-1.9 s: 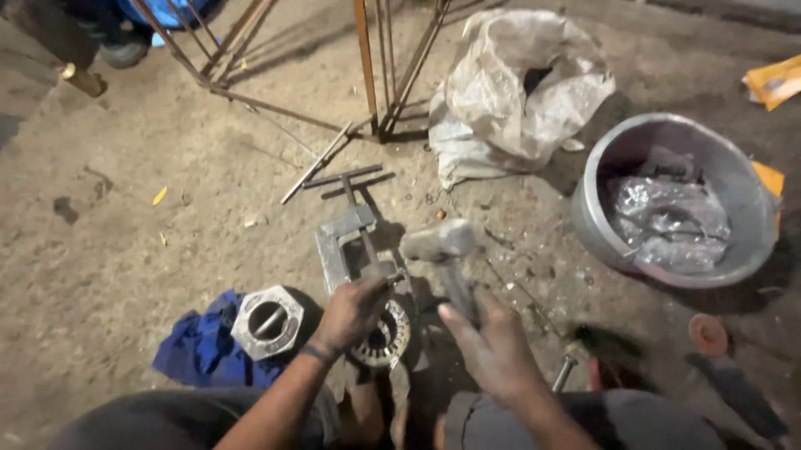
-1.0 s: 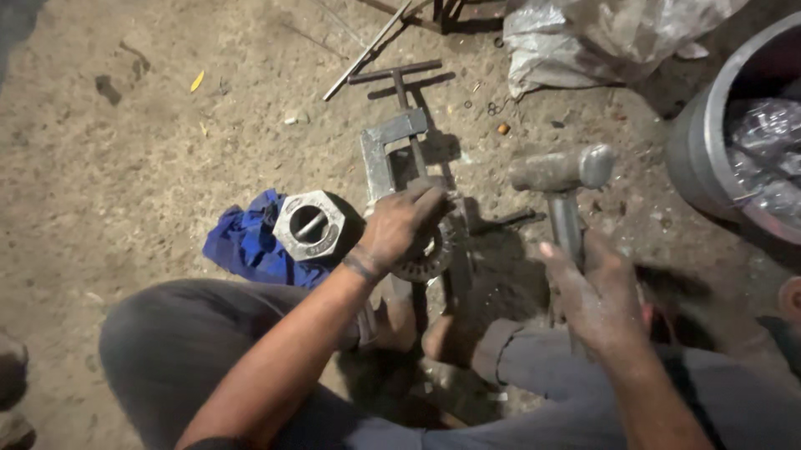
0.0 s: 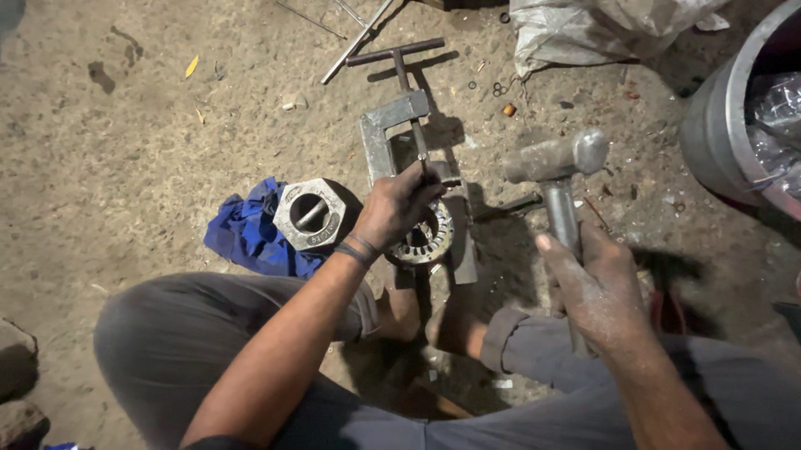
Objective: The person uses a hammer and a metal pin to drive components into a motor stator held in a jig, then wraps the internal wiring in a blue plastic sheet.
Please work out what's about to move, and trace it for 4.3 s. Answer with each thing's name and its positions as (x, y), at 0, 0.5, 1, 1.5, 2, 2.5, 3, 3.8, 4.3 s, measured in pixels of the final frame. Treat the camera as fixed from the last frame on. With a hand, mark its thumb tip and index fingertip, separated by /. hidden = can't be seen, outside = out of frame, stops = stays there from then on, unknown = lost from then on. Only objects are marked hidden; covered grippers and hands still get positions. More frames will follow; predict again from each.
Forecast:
steel hammer: (558, 188) (534, 158) (508, 163) (557, 161) (567, 181) (570, 176) (556, 181) (548, 171) (489, 146)
thin metal pin: (423, 166) (442, 182) (443, 181) (446, 189) (427, 196) (422, 179) (391, 140) (432, 176) (435, 170)
left hand: (439, 192)/(431, 180) (439, 200)/(440, 182) (442, 202)/(439, 189) (442, 202)/(442, 188) (408, 219)/(403, 206) (418, 212)/(398, 201) (403, 154)/(401, 155) (439, 195)/(438, 179) (434, 199)/(435, 185)
right hand: (542, 242)/(551, 259) (508, 215)/(522, 212) (496, 226)/(507, 225) (537, 225)/(541, 233) (548, 239)/(553, 255) (548, 229)/(552, 239) (539, 232)/(539, 240) (534, 230)/(540, 236) (501, 217)/(511, 216)

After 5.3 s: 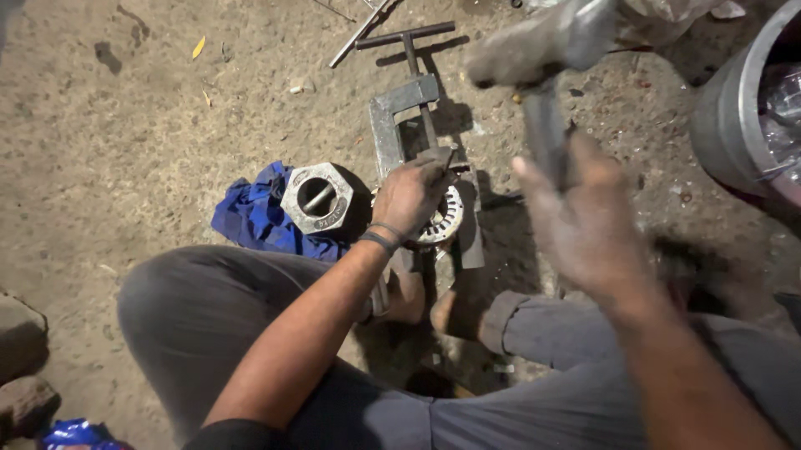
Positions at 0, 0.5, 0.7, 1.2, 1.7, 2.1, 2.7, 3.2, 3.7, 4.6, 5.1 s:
steel hammer: (542, 90) (523, 149) (555, 136) (544, 143) (549, 142) (541, 146) (522, 158) (523, 161) (520, 164) (472, 133) (505, 89)
thin metal pin: (449, 159) (447, 147) (443, 144) (436, 137) (413, 157) (405, 163) (388, 108) (409, 142) (410, 143) (426, 144) (431, 145)
left hand: (451, 181)/(444, 177) (444, 164)/(443, 153) (439, 155)/(434, 148) (438, 154)/(429, 147) (412, 183)/(401, 170) (417, 188)/(397, 180) (402, 133)/(399, 135) (424, 156)/(423, 148) (429, 159)/(427, 151) (434, 161)/(427, 160) (439, 165)/(430, 162)
right hand: (522, 168)/(528, 175) (527, 205)/(537, 208) (545, 195)/(552, 208) (542, 199)/(547, 206) (547, 192)/(552, 204) (539, 193)/(549, 210) (526, 206)/(536, 197) (529, 212)/(540, 205) (523, 210)/(538, 210) (488, 191)/(501, 199) (508, 168)/(517, 186)

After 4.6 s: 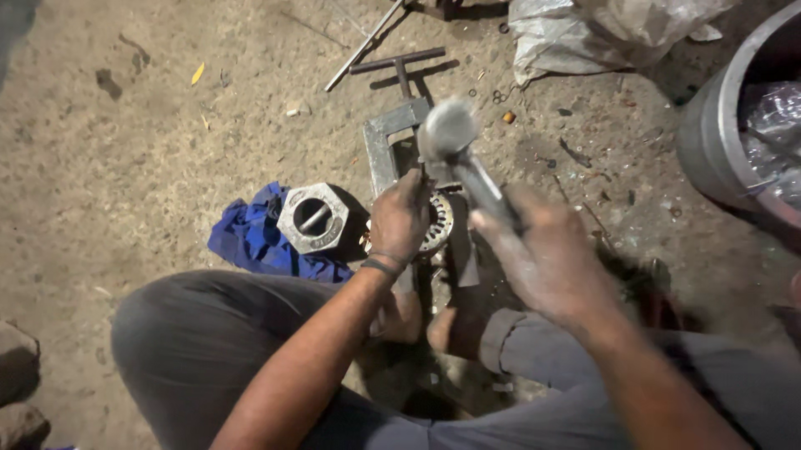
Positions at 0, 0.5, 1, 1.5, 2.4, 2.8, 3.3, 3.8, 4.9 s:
steel hammer: (464, 162) (494, 122) (494, 120) (505, 162) (514, 162) (493, 123) (452, 154) (521, 147) (519, 175)
thin metal pin: (421, 169) (425, 170) (414, 166) (406, 159) (392, 144) (431, 159) (428, 165) (426, 170) (407, 149)
left hand: (429, 185)/(422, 185) (434, 190)/(425, 186) (429, 185)/(418, 189) (426, 165)/(424, 159) (418, 168)/(409, 172) (431, 184)/(428, 178) (431, 185)/(428, 180) (430, 187)/(426, 181) (422, 179)/(408, 162)
right hand: (482, 220)/(495, 226) (500, 199)/(510, 216) (493, 193)/(507, 207) (512, 215)/(520, 219) (516, 216)/(527, 221) (488, 188)/(490, 184) (458, 196)/(469, 194) (514, 202)/(524, 171) (515, 223)/(529, 229)

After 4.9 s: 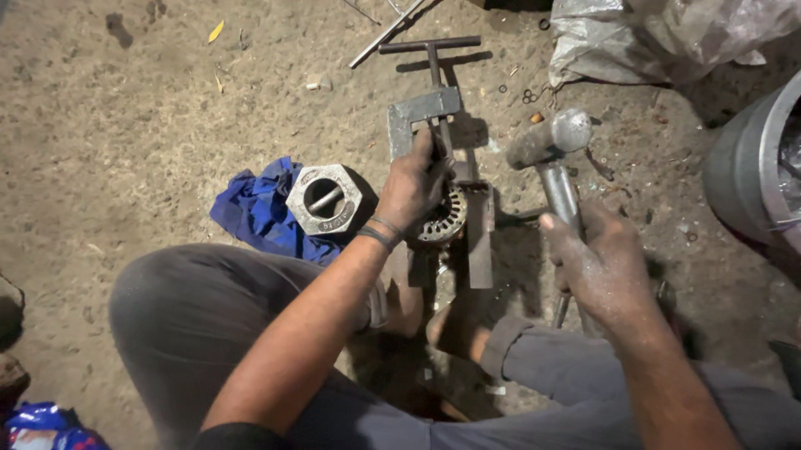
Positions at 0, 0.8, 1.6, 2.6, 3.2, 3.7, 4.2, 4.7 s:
steel hammer: (554, 172) (574, 152) (578, 154) (570, 159) (547, 130) (516, 144) (496, 158) (558, 156)
thin metal pin: (437, 132) (496, 140) (477, 166) (467, 155) (467, 157) (466, 153) (463, 142) (460, 129)
left hand: (448, 166)/(436, 147) (467, 201)/(474, 173) (476, 177)/(475, 164) (473, 173)/(464, 165) (472, 179)/(465, 171) (473, 178)/(466, 172) (465, 179)/(458, 177) (466, 145)/(464, 137)
right hand: (545, 222)/(555, 230) (565, 214)/(581, 227) (563, 214)/(567, 218) (561, 221)/(565, 227) (534, 196)/(533, 207) (506, 193)/(522, 210) (494, 202)/(510, 211) (544, 209)/(550, 223)

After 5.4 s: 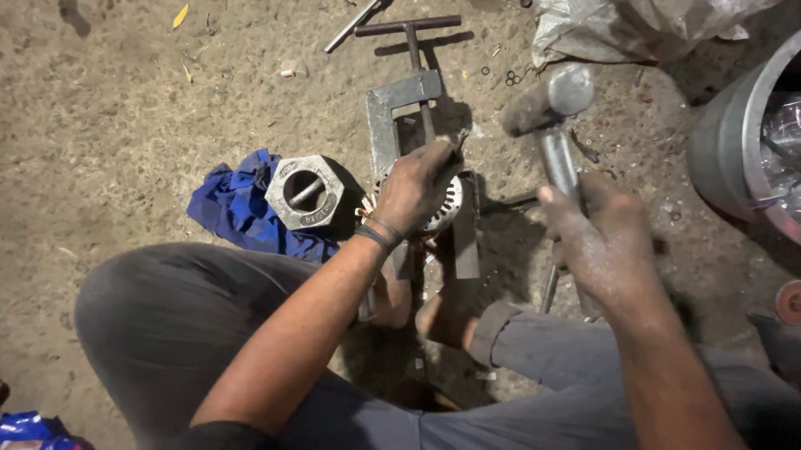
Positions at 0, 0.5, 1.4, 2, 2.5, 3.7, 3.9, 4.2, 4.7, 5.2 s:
steel hammer: (553, 135) (540, 131) (526, 144) (534, 145) (563, 150) (507, 247) stops
thin metal pin: (459, 143) (449, 135) (461, 148) (443, 123) (426, 100) hidden hidden hidden (416, 139) (421, 153)
slotted motor stator: (432, 201) (432, 201) (432, 201) (433, 194) (432, 148) (495, 137) (498, 142) (501, 147) (615, 179) (647, 273)
left hand: (457, 168)/(449, 159) (456, 162)/(446, 156) (462, 175)/(458, 163) (460, 148)/(455, 142) (420, 132)/(421, 117) (438, 105)/(447, 130) (447, 115)/(453, 146) (447, 123)/(457, 148) (426, 144)/(414, 145) (423, 157)/(413, 157)
right hand: (549, 197)/(555, 209) (529, 182)/(531, 154) (525, 198)/(524, 202) (532, 207)/(536, 210) (552, 203)/(552, 200) (566, 139)/(519, 146) (574, 141)/(540, 149) (570, 146)/(540, 144) (647, 160)/(665, 157) (765, 17)/(749, 18)

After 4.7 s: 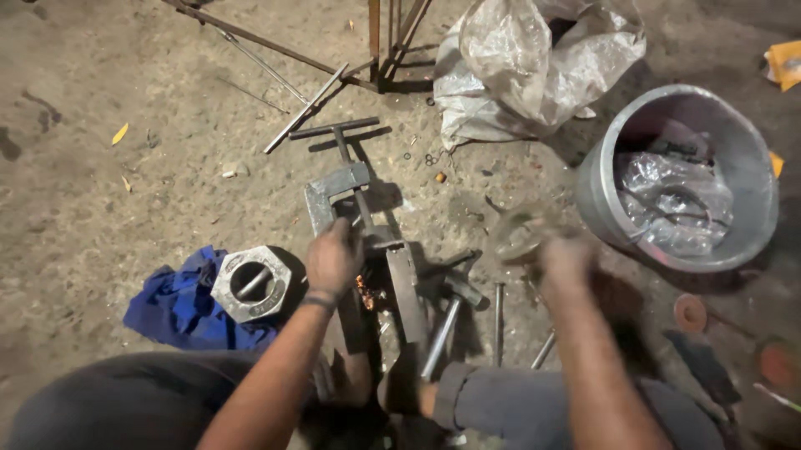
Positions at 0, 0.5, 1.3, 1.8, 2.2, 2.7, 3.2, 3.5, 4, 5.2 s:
thin metal pin: (354, 222) (361, 234) (391, 228) (410, 224) (410, 224) (410, 224) (410, 224) (410, 224) (410, 224) hidden
slotted motor stator: (522, 240) (564, 316) outside hidden hidden hidden hidden hidden hidden hidden
copper wire winding bundle: (368, 294) (368, 294) (368, 294) (368, 294) (368, 294) (368, 294) (370, 292) (371, 292) (423, 351) (650, 241)
blue plastic bag: hidden hidden (752, 425) (752, 425) (752, 425) (551, 250) (458, 238) (458, 244) (477, 261) (477, 261)
left hand: (360, 229)/(350, 231) (359, 241)/(350, 242) (416, 265)/(415, 252) (412, 289)/(408, 275) (369, 301)/(359, 300) (336, 320)/(334, 298) (368, 306)/(372, 292) (369, 351)/(373, 345) (391, 383)/(401, 358) (522, 239)/(541, 206)
right hand: (540, 222)/(553, 219) (577, 126)/(570, 124) (497, 256)/(491, 254) (664, 378)/(670, 383) (611, 357)/(618, 362) (599, 252)/(613, 247) (504, 234)/(513, 227) (501, 242)/(510, 234) (517, 237)/(527, 233) (679, 236)/(655, 205)

